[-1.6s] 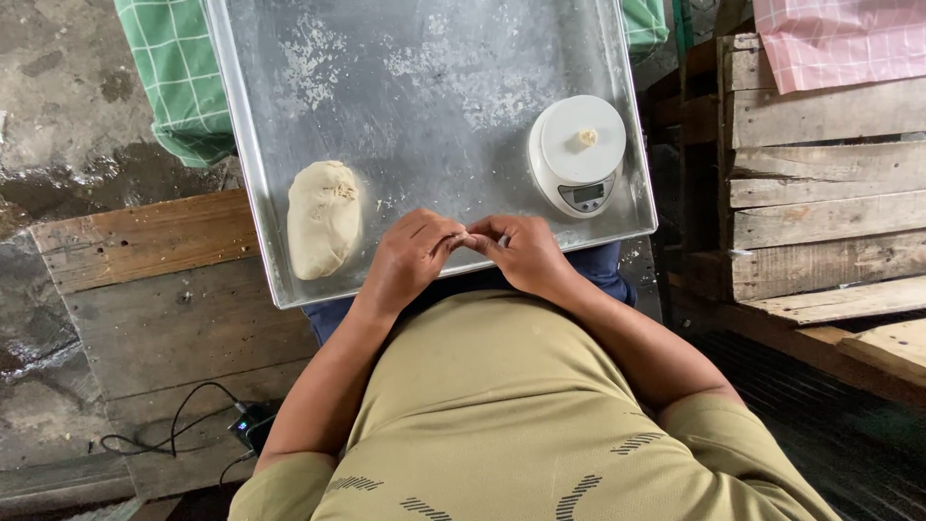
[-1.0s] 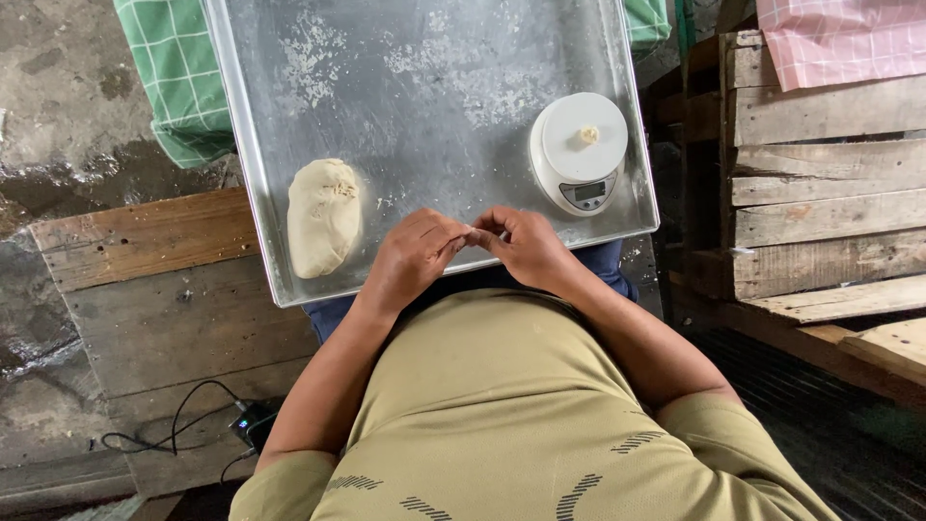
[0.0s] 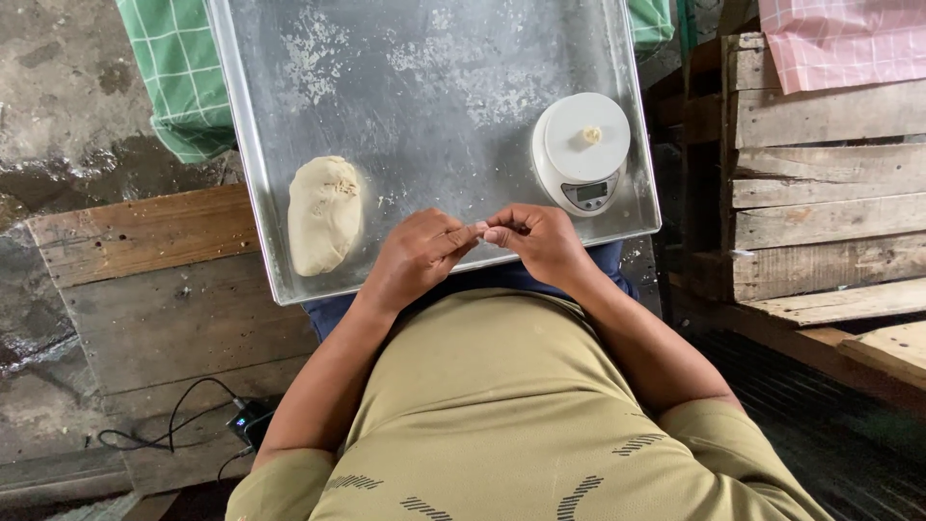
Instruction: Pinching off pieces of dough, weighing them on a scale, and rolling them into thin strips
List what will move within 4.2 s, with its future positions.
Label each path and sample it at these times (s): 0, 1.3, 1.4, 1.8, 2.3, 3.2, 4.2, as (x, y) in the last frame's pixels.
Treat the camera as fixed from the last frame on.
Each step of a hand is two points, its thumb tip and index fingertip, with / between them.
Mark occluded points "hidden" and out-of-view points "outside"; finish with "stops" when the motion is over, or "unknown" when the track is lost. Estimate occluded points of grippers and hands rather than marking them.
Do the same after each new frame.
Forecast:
right hand: (484, 229)/(484, 227) (600, 131)/(611, 132) (619, 121)/(625, 125) (668, 121)/(671, 131) (672, 116)/(673, 129) (643, 131)/(647, 129) (522, 191)/(522, 196)

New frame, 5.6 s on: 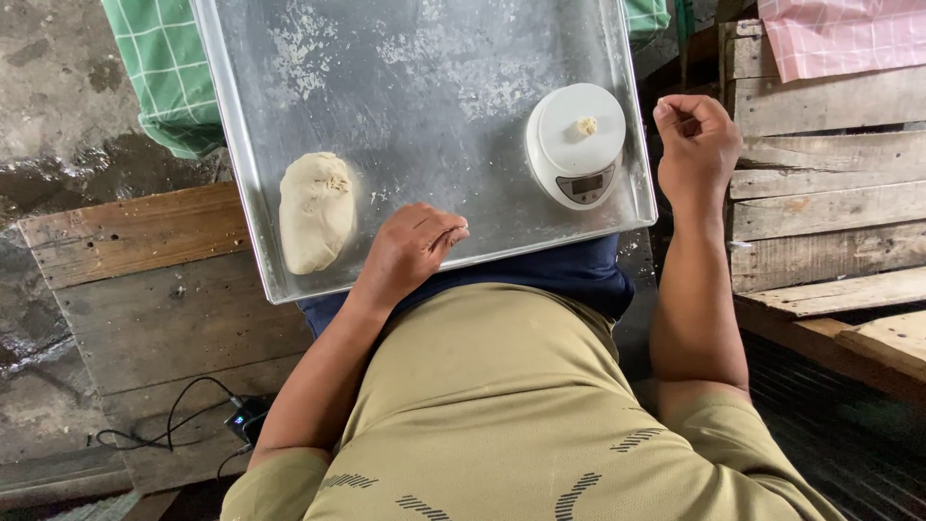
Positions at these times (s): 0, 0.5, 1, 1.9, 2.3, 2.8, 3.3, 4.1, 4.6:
left hand: (464, 232)/(462, 229) (465, 234)/(462, 231) (477, 237)/(476, 208) (475, 243)/(476, 215) (474, 238)/(473, 231) (473, 241)/(471, 239) (475, 241)/(470, 241) (427, 212)/(429, 209) (344, 191)/(333, 187)
right hand: (661, 105)/(659, 105) (658, 108)/(657, 106) (469, 232)/(469, 224) (474, 233)/(473, 231) (577, 142)/(577, 140) (591, 127)/(601, 126) (649, 106)/(640, 104) (642, 111)/(642, 107) (585, 133)/(588, 120)

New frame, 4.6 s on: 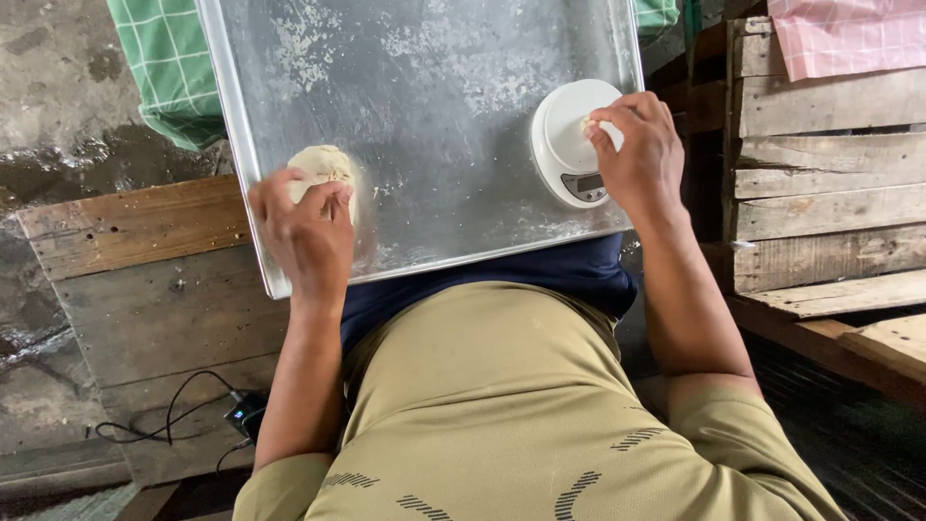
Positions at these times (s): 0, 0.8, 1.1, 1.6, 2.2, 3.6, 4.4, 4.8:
small dough ball: (590, 127) (616, 132) (488, 212) (471, 220) (461, 215) (458, 207) (466, 206) (460, 211)
left hand: (346, 186)/(335, 182) (379, 195)/(343, 184) (493, 234)/(479, 195) (470, 216)/(471, 204) (467, 208)/(467, 195) (471, 215)/(469, 199) (471, 220)/(469, 187) (464, 207)/(465, 196)
right hand: (591, 130)/(594, 117) (612, 106)/(613, 96) (494, 207)/(494, 201) (464, 218)/(460, 220) (454, 213)/(457, 225) (459, 197)/(444, 211) (469, 193)/(460, 201) (458, 206)/(454, 208)

